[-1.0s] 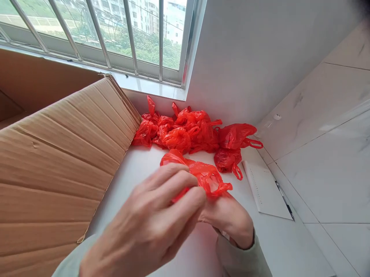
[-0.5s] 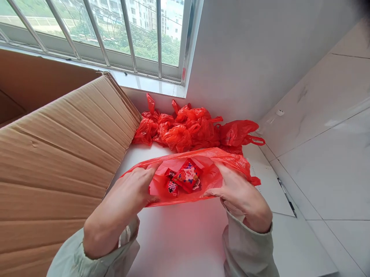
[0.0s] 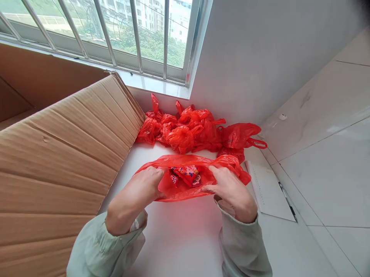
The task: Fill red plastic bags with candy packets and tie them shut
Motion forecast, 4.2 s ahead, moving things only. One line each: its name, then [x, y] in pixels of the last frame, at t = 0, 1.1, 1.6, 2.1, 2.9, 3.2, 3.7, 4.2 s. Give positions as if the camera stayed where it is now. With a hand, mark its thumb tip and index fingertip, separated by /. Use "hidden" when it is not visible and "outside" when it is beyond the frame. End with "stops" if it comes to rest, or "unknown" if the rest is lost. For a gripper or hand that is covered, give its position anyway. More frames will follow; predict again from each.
red plastic bag: [188, 177] [179, 175] [184, 175] [182, 175] [179, 178] stops
small dark candy packet: [172, 172] [172, 172] [172, 172] [169, 169] [180, 167] [182, 168] [179, 167] [178, 173]
left hand: [161, 190]/[166, 181] [160, 180]/[173, 178] [158, 190]/[166, 198] unknown
right hand: [211, 185]/[202, 177] [186, 181]/[182, 165] [201, 174]/[195, 166] [176, 172]/[173, 169] [179, 173]/[179, 166] [179, 173]/[180, 169] [182, 164]/[182, 166] [179, 177]/[179, 168]

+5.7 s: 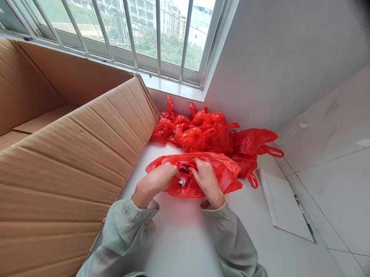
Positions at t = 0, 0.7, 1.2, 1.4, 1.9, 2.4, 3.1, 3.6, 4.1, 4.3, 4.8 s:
small red candy packet with black and white lettering: [182, 182] [182, 179] [189, 174] [192, 174] [191, 174] [191, 170] [191, 167] [192, 166] [191, 170] [187, 173] [180, 176]
left hand: [174, 183]/[173, 185] [177, 184]/[176, 179] [190, 181]/[179, 177] [193, 180]/[181, 179] [192, 173]/[188, 178] [192, 165]/[184, 174] [193, 159]/[187, 165] [195, 169]/[186, 166] unknown
right hand: [191, 167]/[190, 164] [186, 174]/[188, 176] [192, 167]/[194, 166] [192, 167]/[197, 172] [194, 163]/[200, 169] [197, 160]/[202, 167] [197, 164]/[201, 165] [192, 175]/[194, 164] [189, 180]/[191, 171] [194, 175]/[192, 173] [202, 177]/[199, 167]

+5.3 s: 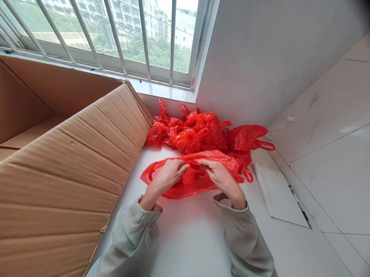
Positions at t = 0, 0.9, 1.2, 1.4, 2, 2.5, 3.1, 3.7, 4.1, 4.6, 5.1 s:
large red candy packet with white and blue pattern: [190, 174] [191, 172] [192, 173] [192, 172] [190, 176] [194, 176] [198, 174] [199, 176] [199, 176] [198, 173] [199, 172]
left hand: [185, 169]/[184, 178] [194, 162]/[189, 163] [192, 162]/[186, 161] [192, 162]/[184, 160] [192, 159]/[185, 164] [191, 162]/[184, 165] [192, 180]/[195, 172] [193, 165]/[189, 173] [192, 165]/[190, 171] stops
right hand: [203, 166]/[189, 161] [196, 166]/[197, 149] [193, 166]/[195, 152] [195, 163]/[193, 160] [195, 169]/[192, 167] [199, 166]/[198, 171] [203, 162]/[201, 165] [204, 162]/[202, 166] [205, 161]/[202, 164] [205, 166]/[201, 158] [205, 165]/[202, 156]

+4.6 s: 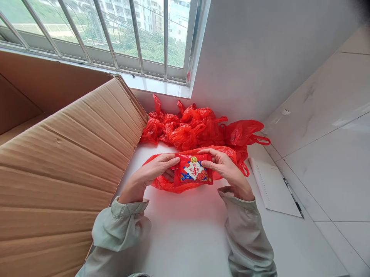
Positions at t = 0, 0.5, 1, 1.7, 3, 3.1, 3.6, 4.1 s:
large red candy packet with white and blue pattern: [194, 169] [194, 168] [194, 166] [194, 169] [195, 169] [195, 169] [197, 169] [201, 171]
left hand: [185, 159]/[183, 166] [185, 160]/[184, 166] [185, 177]/[186, 169] [183, 181]/[191, 168] [182, 182]/[190, 167] [182, 182]/[191, 167] [184, 179]/[189, 168] [176, 167]/[182, 155]
right hand: [200, 162]/[196, 154] [200, 161]/[197, 152] [201, 159]/[198, 150] [202, 155]/[198, 151] [203, 155]/[197, 150] [203, 155]/[197, 150] [205, 155]/[198, 151] [210, 159]/[204, 162]

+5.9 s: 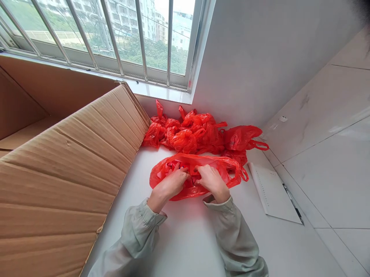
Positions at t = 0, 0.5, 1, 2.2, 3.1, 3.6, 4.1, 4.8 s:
left hand: [179, 182]/[188, 189] [193, 177]/[192, 170] [198, 170]/[195, 172] [196, 172]/[191, 174] [195, 176]/[189, 177] [194, 177]/[189, 178] [196, 169]/[192, 174] [196, 165]/[191, 171]
right hand: [199, 180]/[195, 176] [199, 171]/[202, 169] [197, 167]/[199, 170] [199, 160]/[202, 165] [196, 167]/[200, 171] stops

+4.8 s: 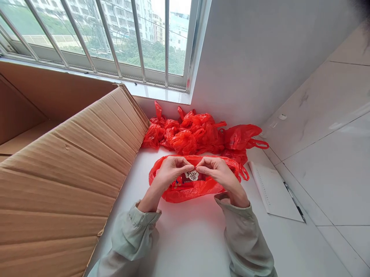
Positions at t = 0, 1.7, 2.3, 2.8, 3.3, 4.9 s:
red plastic bag: [191, 182] [192, 179] [199, 177] [190, 195] [192, 199] [200, 216]
small dark red candy packet with white label: [193, 175] [198, 182] [198, 182] [198, 182] [198, 182] hidden
left hand: [196, 166]/[191, 172] [165, 173]/[159, 172] [164, 153]/[160, 152] [161, 150]/[157, 148] [167, 202]/[171, 156] [229, 208]/[217, 213]

